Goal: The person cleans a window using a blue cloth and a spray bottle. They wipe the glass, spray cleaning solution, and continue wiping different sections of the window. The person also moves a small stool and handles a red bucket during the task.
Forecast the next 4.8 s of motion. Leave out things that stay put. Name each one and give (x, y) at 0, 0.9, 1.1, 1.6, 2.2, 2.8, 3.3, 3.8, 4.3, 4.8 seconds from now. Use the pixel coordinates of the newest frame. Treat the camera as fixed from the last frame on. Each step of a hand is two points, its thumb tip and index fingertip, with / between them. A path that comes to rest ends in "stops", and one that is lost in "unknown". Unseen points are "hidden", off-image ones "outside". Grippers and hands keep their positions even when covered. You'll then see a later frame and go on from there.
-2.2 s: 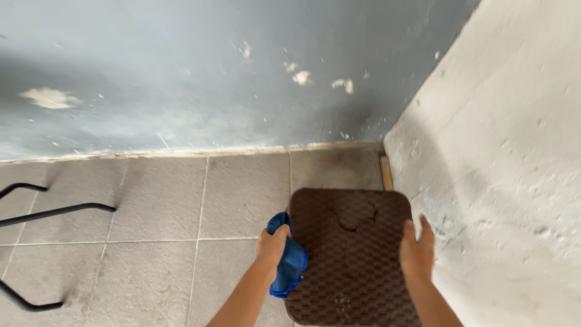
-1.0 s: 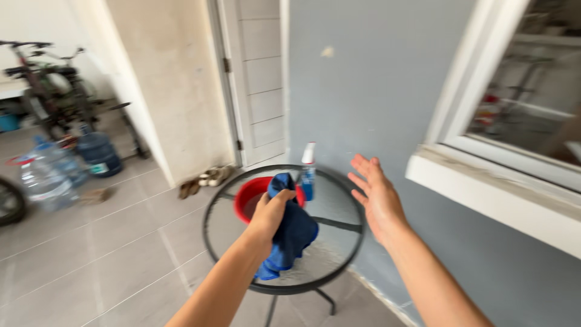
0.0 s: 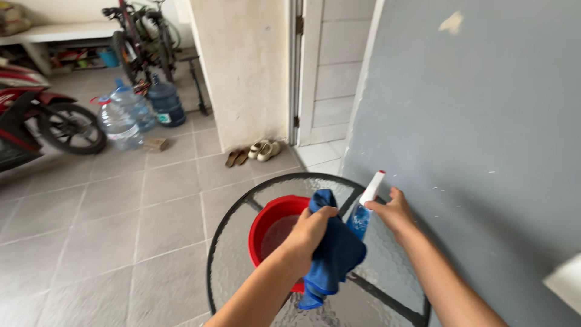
blue cloth: (332, 250) (341, 250) (346, 253) (436, 292) hidden hidden hidden hidden hidden hidden
spray bottle of blue cleaner: (363, 211) (366, 214) (374, 218) (493, 259) hidden hidden hidden hidden hidden hidden
left hand: (334, 211)/(325, 211) (345, 219)/(337, 221) (351, 222)/(341, 223) (449, 249)/(442, 250) outside unknown
right hand: (366, 205)/(394, 187) (362, 202)/(371, 198) (371, 207)/(380, 204) (498, 233)/(497, 230) unknown

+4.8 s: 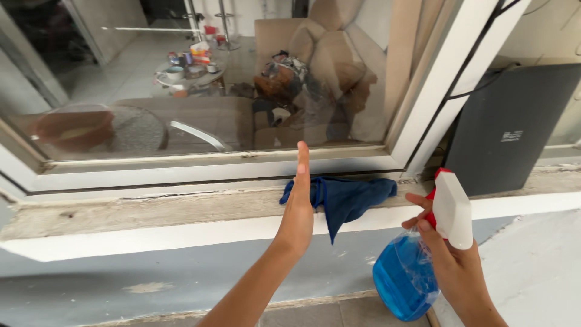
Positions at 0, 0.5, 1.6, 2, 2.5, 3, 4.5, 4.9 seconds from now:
spray bottle of blue cleaner: (418, 253) (494, 245) hidden hidden outside (526, 275) (499, 220) (499, 218)
left hand: (300, 167)/(300, 144) (569, 6)/outside unknown
right hand: (422, 219)/(420, 193) (487, 234)/(514, 191) unknown

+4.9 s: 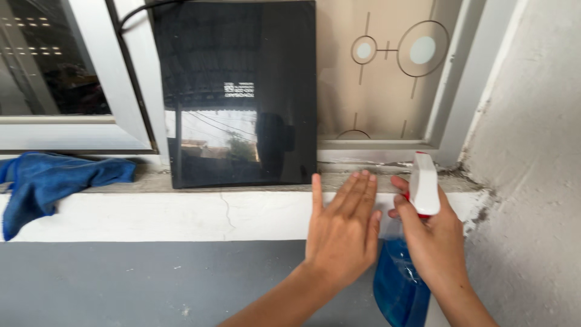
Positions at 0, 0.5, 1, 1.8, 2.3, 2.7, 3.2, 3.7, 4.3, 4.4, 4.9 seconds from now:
spray bottle of blue cleaner: (407, 250) (408, 250) (416, 257) outside hidden hidden hidden hidden hidden hidden hidden
left hand: (374, 213)/(370, 179) (382, 219)/(370, 181) (390, 190)/(377, 141) outside unknown
right hand: (399, 199)/(402, 179) (403, 200)/(404, 176) (413, 205)/(410, 188) outside unknown

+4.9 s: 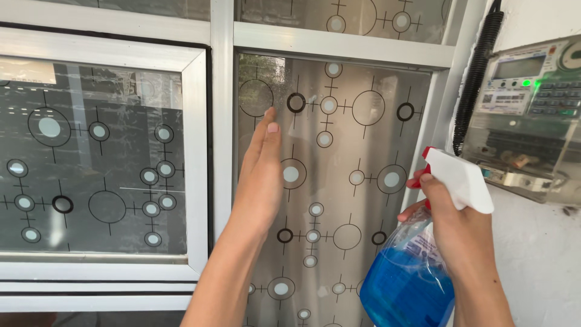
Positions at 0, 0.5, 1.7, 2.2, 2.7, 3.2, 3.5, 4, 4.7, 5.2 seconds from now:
spray bottle of blue cleaner: (418, 253) (422, 297) outside outside (377, 310) (337, 290) (313, 285) (329, 312) outside outside
left hand: (271, 127)/(270, 112) (257, 163)/(253, 143) (254, 192)/(253, 173) (244, 155)/(231, 141) (235, 146)/(226, 114) (237, 140)/(233, 100) (241, 140)/(236, 100) (249, 140)/(238, 101) (254, 195)/(243, 165) (251, 198)/(239, 170)
right hand: (429, 175)/(424, 157) (429, 228)/(420, 210) (377, 276)/(368, 252) (367, 289)/(362, 265) (366, 285)/(362, 259) (327, 255)/(324, 232) (304, 233)/(299, 218) (321, 257)/(318, 238) (326, 279)/(323, 262) (373, 289)/(370, 273)

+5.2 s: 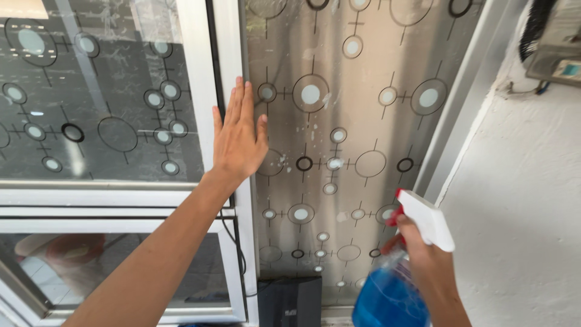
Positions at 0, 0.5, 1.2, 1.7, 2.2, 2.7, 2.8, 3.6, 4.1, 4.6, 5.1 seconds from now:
spray bottle of blue cleaner: (399, 272) (429, 287) (350, 294) (370, 315) outside outside outside outside outside outside outside
left hand: (262, 119)/(245, 85) (286, 134)/(273, 99) (278, 165)/(264, 134) (279, 184)/(264, 155) (313, 200)/(301, 170) (312, 217)/(300, 188) (309, 217)/(296, 189) (290, 238)/(279, 210) (327, 256)/(320, 226) (329, 258)/(320, 229) (325, 201)/(312, 169)
right hand: (401, 216)/(398, 200) (430, 239)/(428, 226) (337, 255)/(329, 252) (357, 278)/(352, 269) (396, 283)/(390, 276) (391, 310)/(393, 299) (380, 310)/(380, 299) (352, 312)/(349, 307) outside outside (446, 287)/(442, 263)

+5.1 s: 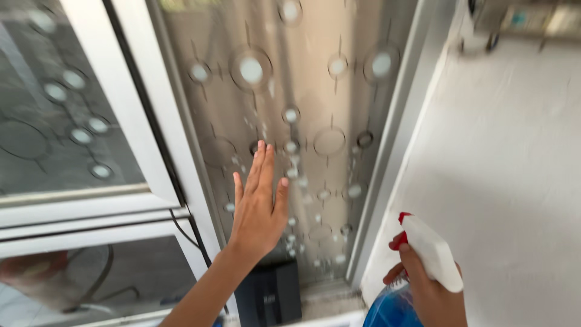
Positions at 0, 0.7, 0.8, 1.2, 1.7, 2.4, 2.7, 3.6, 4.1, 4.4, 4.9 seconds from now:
spray bottle of blue cleaner: (404, 289) (358, 105) (363, 26) hidden hidden hidden hidden hidden hidden hidden hidden
left hand: (283, 179)/(268, 148) outside unknown
right hand: (407, 246)/(404, 225) outside outside unknown

